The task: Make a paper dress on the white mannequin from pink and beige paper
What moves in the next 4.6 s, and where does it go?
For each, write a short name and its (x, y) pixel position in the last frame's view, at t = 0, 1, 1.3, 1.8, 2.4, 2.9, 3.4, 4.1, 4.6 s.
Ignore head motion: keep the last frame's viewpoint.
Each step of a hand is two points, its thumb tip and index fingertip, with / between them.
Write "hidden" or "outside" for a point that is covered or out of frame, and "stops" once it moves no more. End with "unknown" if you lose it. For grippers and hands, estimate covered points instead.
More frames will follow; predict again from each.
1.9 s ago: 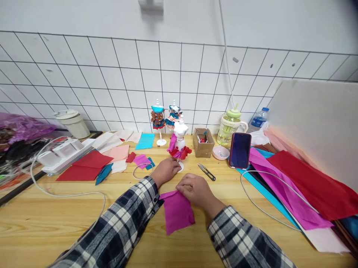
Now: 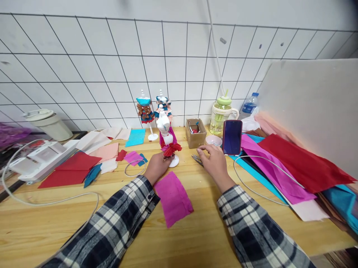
magenta paper rectangle: (173, 199) (172, 213) (166, 203) (157, 189) (160, 193) (156, 190) (155, 192) (157, 194) (157, 194)
black thread snips: (198, 159) (181, 174) (185, 171) (189, 172) (183, 181) (174, 185) stops
left hand: (172, 158)/(173, 158) (172, 187)/(167, 186) (168, 181)/(168, 162) (137, 164)/(159, 164) (171, 191)/(172, 184) (165, 185)/(168, 185) (166, 187)/(164, 189) (168, 189)/(170, 186) (168, 189)/(171, 187)
right hand: (198, 151)/(197, 151) (175, 183)/(175, 174) (174, 180)/(175, 180) (172, 177)/(178, 178) (168, 186)/(171, 185) (173, 185)/(175, 192) (175, 184)/(177, 192) (173, 186)/(177, 194) (172, 186)/(176, 193)

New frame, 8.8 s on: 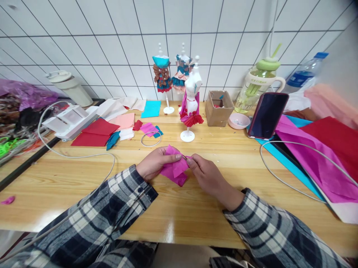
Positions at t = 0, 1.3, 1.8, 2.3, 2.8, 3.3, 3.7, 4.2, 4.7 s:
left hand: (183, 157)/(181, 158) (186, 162)/(185, 162) (186, 162)/(183, 161) (186, 161)/(182, 160) (186, 160)/(184, 157) (186, 162)/(186, 158) (185, 161)/(185, 157) (187, 165)/(187, 160) (186, 161)/(187, 160)

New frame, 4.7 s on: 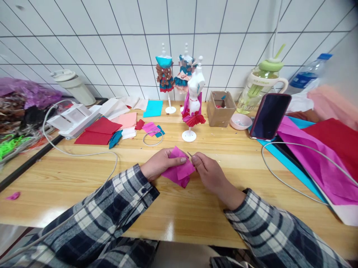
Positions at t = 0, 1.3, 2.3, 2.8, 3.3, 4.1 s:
magenta paper rectangle: (179, 167) (168, 155) (187, 154) (181, 180) stops
black thread snips: (191, 156) hidden (227, 144) (232, 145) stops
left hand: (187, 161)/(188, 160) (165, 170)/(168, 157) (187, 172)/(187, 168) (184, 158)/(180, 152) (186, 161)/(184, 157) (180, 158)/(183, 161)
right hand: (192, 157)/(195, 168) (200, 162)/(186, 158) (221, 143)/(223, 133) (192, 163)/(188, 162) (193, 160)/(191, 156) (195, 161)/(192, 162)

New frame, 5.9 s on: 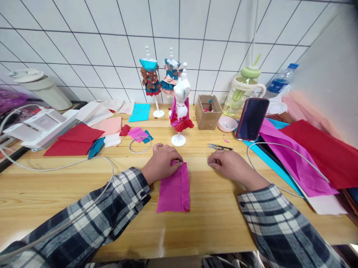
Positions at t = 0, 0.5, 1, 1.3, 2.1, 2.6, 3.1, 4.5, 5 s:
magenta paper rectangle: (175, 188) (176, 190) (176, 190) (175, 191) (176, 190) (176, 189) (174, 190) (181, 188) (186, 143)
left hand: (182, 163)/(181, 163) (182, 162)/(183, 163) (181, 162)/(182, 163) (184, 163)/(182, 164) (184, 163)/(184, 163) (183, 164)/(183, 164) (178, 165)/(181, 166) (185, 167)/(180, 171) (166, 154)/(163, 143)
right hand: (212, 163)/(210, 165) (189, 164)/(185, 163) (190, 166)/(186, 164) (189, 168)/(186, 166) (188, 163)/(187, 162) (191, 164)/(189, 164) (189, 168)/(187, 167) (191, 165)/(188, 157) (198, 158)/(195, 157)

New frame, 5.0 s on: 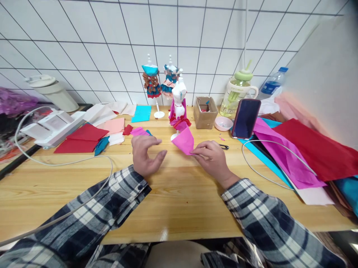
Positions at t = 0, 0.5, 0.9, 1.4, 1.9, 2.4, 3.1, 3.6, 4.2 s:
magenta paper rectangle: (183, 140) (181, 155) (184, 155) (183, 154) (184, 154) (184, 153) (184, 152) stops
left hand: (165, 149)/(163, 139) (181, 170)/(178, 167) (180, 168)/(176, 168) (180, 168)/(179, 168) (182, 167)/(180, 168) (182, 165)/(177, 163) (183, 166)/(184, 164) (182, 164)/(184, 164) (183, 162)/(183, 162)
right hand: (195, 153)/(192, 153) (192, 166)/(189, 164) (193, 170)/(187, 166) (195, 172)/(187, 166) (195, 166)/(192, 166) (195, 164)/(196, 167) (192, 162)/(196, 164) (192, 164)/(190, 162) (194, 160)/(192, 161)

